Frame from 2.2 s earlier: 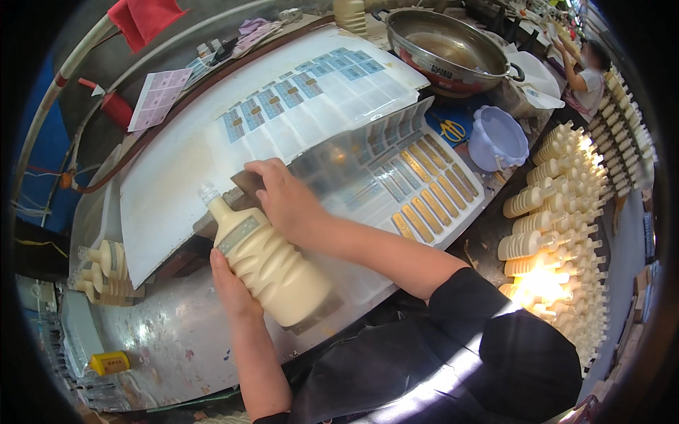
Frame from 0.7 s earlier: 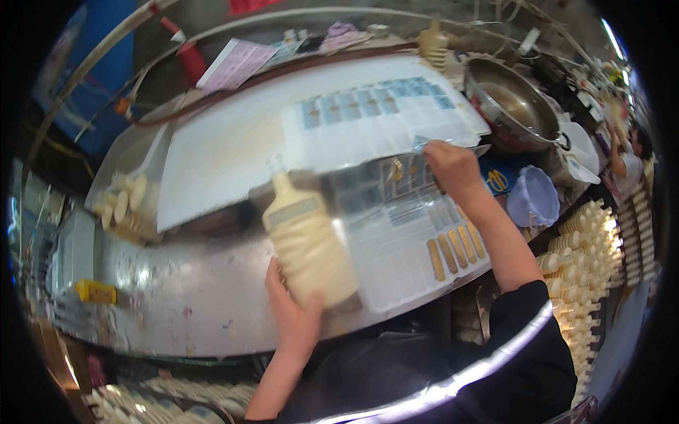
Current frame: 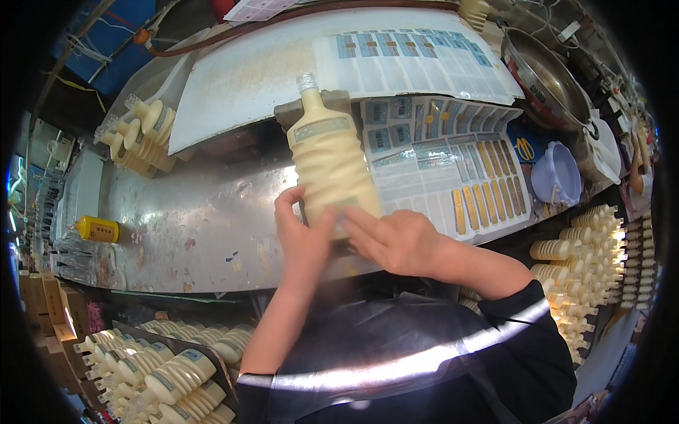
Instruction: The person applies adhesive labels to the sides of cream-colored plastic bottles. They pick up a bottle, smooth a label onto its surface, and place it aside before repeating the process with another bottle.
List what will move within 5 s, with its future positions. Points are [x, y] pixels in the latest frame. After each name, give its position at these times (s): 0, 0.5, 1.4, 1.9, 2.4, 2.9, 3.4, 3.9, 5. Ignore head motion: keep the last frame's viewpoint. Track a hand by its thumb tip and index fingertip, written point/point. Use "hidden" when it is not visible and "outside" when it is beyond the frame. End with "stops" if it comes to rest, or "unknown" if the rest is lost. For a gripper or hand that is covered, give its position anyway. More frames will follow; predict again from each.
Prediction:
brown scraper card: [414, 223] [386, 254] [386, 255] [361, 209] [355, 211] [363, 203] [360, 204] [358, 205] hidden
gold strip label: [459, 211] [459, 211] [459, 211] [459, 211] [459, 211] [459, 211] [459, 211] [459, 211] [446, 231]
left hand: [324, 207]/[303, 189] [334, 217]/[302, 190] [340, 220]/[301, 189] [348, 228]/[302, 188] [320, 214]/[300, 188] [314, 212]/[302, 190] [293, 213]/[302, 193] [331, 234]/[299, 197] [352, 238]/[355, 212]
right hand: [367, 241]/[357, 226] [356, 218]/[377, 177] [357, 215]/[376, 178] [365, 202]/[362, 180] [360, 224]/[356, 201] [365, 213]/[357, 192] [341, 272]/[326, 265] [370, 214]/[366, 191] [442, 262]/[444, 247]

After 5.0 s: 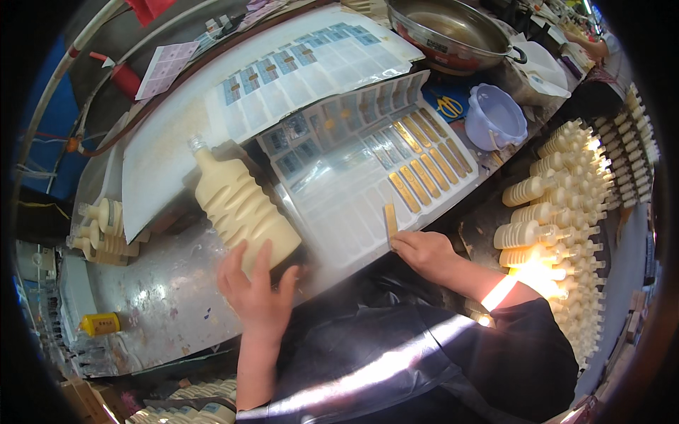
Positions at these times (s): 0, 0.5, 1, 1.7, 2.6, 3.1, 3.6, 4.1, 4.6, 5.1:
brown scraper card: hidden [373, 293] [301, 213] [280, 218] [282, 216] [282, 215] [287, 211] [286, 209] [263, 142] [264, 155]
gold strip label: [390, 223] [323, 233] [232, 189] [231, 187] [226, 185] [226, 185] [227, 186] [226, 186] [230, 188] [236, 188]
left hand: [287, 268]/[274, 246] [325, 240]/[316, 230] [207, 203]/[211, 203] [213, 204]/[212, 212] [215, 194]/[206, 187] [213, 194]/[206, 187] [211, 192]/[208, 187] [212, 192]/[207, 188] [195, 195]/[211, 186] [201, 199]/[219, 186]
right hand: [399, 254]/[394, 239] [345, 248]/[331, 230] [253, 183]/[257, 190] [249, 177]/[254, 179] [236, 180]/[239, 168] [236, 180]/[239, 169] [242, 172]/[238, 170] [241, 173]/[238, 171] [257, 133]/[253, 127] [266, 158]/[264, 137]

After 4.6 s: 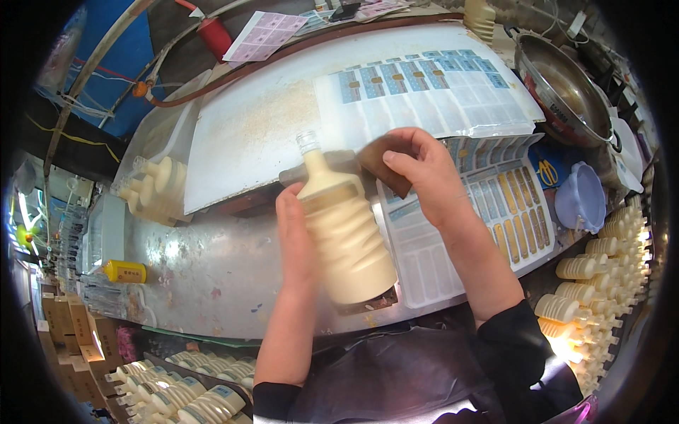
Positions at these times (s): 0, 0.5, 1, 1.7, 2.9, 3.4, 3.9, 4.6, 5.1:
cream plastic bottle: [344, 233] [346, 232] [345, 232] [346, 234] [344, 233] [344, 208] [345, 236] stops
brown scraper card: [385, 163] [380, 176] [378, 236] [383, 235] [383, 189] [361, 176] [334, 160] [364, 172] [360, 171]
left hand: [289, 195]/[306, 186] [291, 197]/[313, 187] [289, 201]/[317, 190] [293, 198]/[315, 191] [299, 199]/[308, 192] [289, 206]/[308, 192] [262, 212]/[306, 193] [297, 199]/[307, 194] [296, 195]/[309, 193]
right hand: [383, 152]/[376, 141] [380, 180]/[384, 156] [354, 185]/[357, 170] [344, 195]/[355, 178] [382, 165]/[370, 164] [312, 255]/[300, 246] [327, 173]/[323, 148] [369, 173]/[368, 146] [366, 171]/[366, 145]

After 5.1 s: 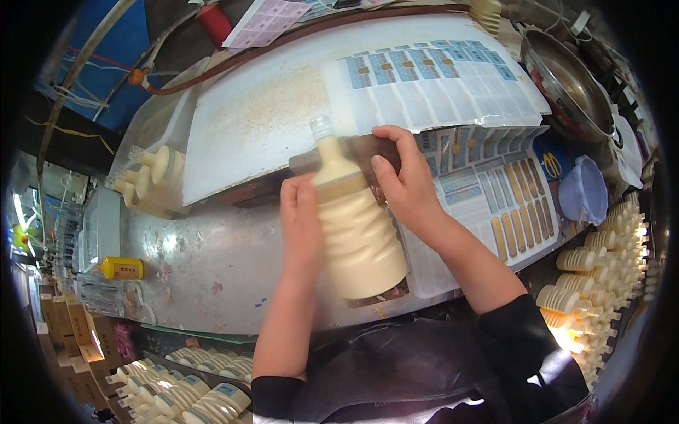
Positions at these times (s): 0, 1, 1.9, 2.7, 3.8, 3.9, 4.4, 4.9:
cream plastic bottle: [353, 223] [353, 223] [359, 204] [359, 222] [372, 250] [363, 216] [360, 222] [356, 223]
brown scraper card: [372, 157] [375, 157] hidden [382, 152] [315, 204] [325, 195] [367, 159] [375, 169]
gold strip label: [341, 188] [340, 190] [346, 182] [350, 187] [352, 180] [353, 179] [347, 186] [332, 190]
left hand: [304, 183]/[317, 180] [296, 186]/[312, 178] [295, 205]/[313, 192] [311, 184]/[315, 183] [365, 214]/[327, 178] [366, 220]/[327, 179] [314, 183]/[327, 177] [354, 227]/[299, 187]
right hand: [378, 158]/[378, 130] [385, 163]/[386, 137] [303, 236]/[296, 228] [388, 152]/[388, 125] [341, 218]/[319, 206] [328, 233]/[313, 226] [374, 153]/[373, 132] [385, 165]/[385, 145]

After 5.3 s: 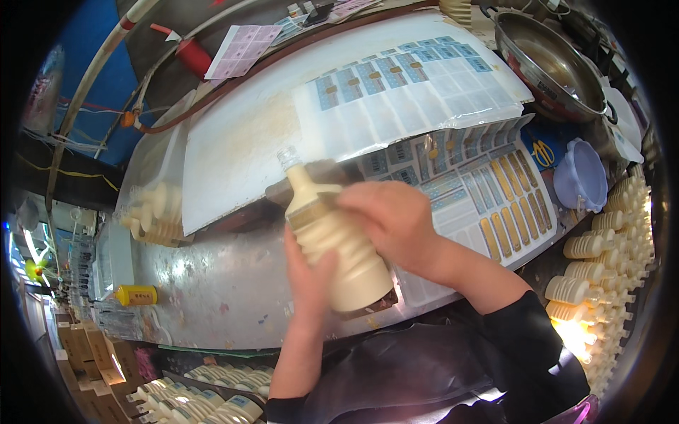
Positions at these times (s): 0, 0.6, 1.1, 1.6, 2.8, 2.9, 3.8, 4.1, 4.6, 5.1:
brown scraper card: [352, 215] [377, 192] [370, 185] [354, 177] [332, 180] [330, 180] [330, 180] [291, 216] [284, 217] [333, 208]
gold strip label: [312, 212] [320, 207] [319, 209] [319, 207] [312, 213] [311, 214] [311, 213] [338, 195] [325, 201] [313, 208]
left hand: [331, 247]/[298, 214] [337, 250]/[302, 210] [339, 250]/[299, 211] [341, 248]/[296, 209] [341, 248]/[298, 209] [340, 250]/[298, 210] [342, 246]/[298, 213] [338, 245]/[310, 217] [346, 254]/[289, 219] [351, 248]/[286, 214]
right hand: [353, 211]/[347, 197] [384, 190]/[384, 173] [378, 190]/[375, 172] [368, 177]/[372, 144] [348, 177]/[347, 152] [347, 176]/[347, 153] [347, 177]/[347, 152] [310, 254]/[292, 236] [309, 231]/[288, 210] [354, 223]/[338, 208]

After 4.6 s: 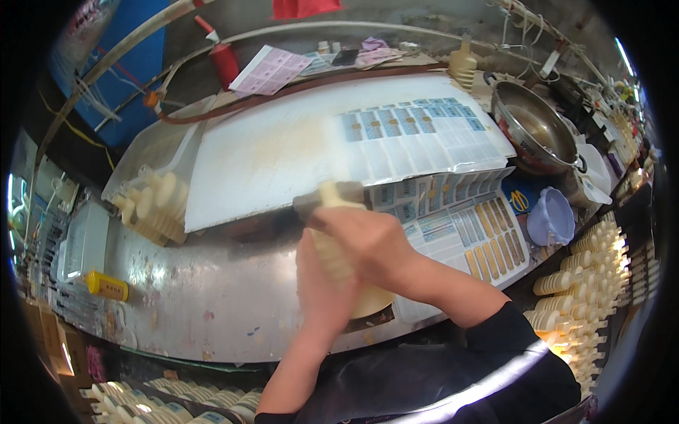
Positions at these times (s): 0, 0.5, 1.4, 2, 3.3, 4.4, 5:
brown scraper card: [316, 222] [359, 221] [438, 172] [455, 225] [410, 324] [406, 322] [407, 319]
blue label with gold emblem: [424, 121] [424, 121] [427, 121] [444, 172] [361, 296] stops
left hand: [358, 267]/[311, 229] [359, 264]/[301, 226] [357, 298]/[310, 259] [352, 301]/[310, 265] [341, 290]/[319, 268] [340, 290]/[319, 266] [332, 295]/[316, 267]
right hand: [334, 238]/[324, 214] [373, 237]/[366, 220] [436, 145]/[434, 144] [447, 193]/[443, 187] [376, 290]/[376, 270] [376, 284]/[374, 271] [380, 279]/[373, 264]

